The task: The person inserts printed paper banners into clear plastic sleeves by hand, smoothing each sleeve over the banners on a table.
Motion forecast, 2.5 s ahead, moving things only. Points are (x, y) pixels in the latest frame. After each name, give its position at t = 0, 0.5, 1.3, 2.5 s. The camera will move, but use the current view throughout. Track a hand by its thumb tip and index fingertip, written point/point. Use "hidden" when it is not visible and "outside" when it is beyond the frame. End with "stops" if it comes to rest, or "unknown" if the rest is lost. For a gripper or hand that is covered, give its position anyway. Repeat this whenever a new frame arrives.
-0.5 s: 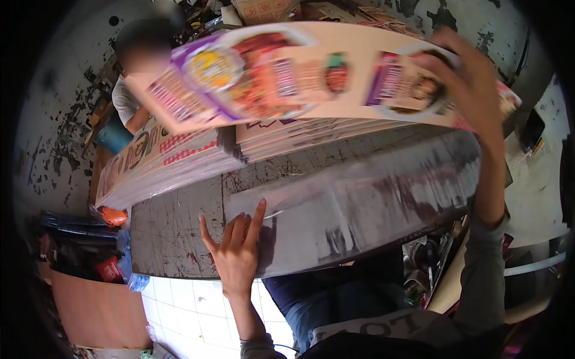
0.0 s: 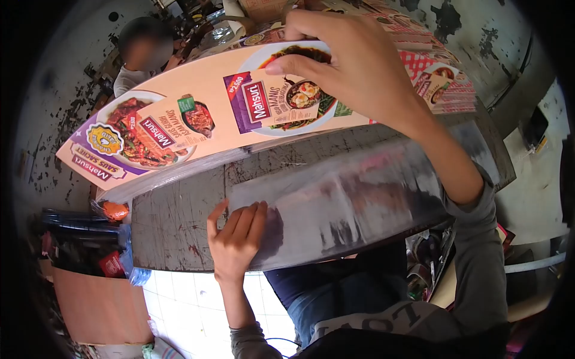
peach printed paper banner: (252, 101) (166, 148) (354, 138) (369, 127)
clear plastic sleeve: (364, 197) (364, 197) (350, 196) (330, 190)
left hand: (258, 217)/(259, 205) (262, 223)/(261, 221) (234, 215)/(230, 211) (234, 201)/(222, 183)
right hand: (279, 68)/(297, 43) (178, 115)/(197, 82) (382, 107)/(390, 97) (412, 98)/(413, 88)

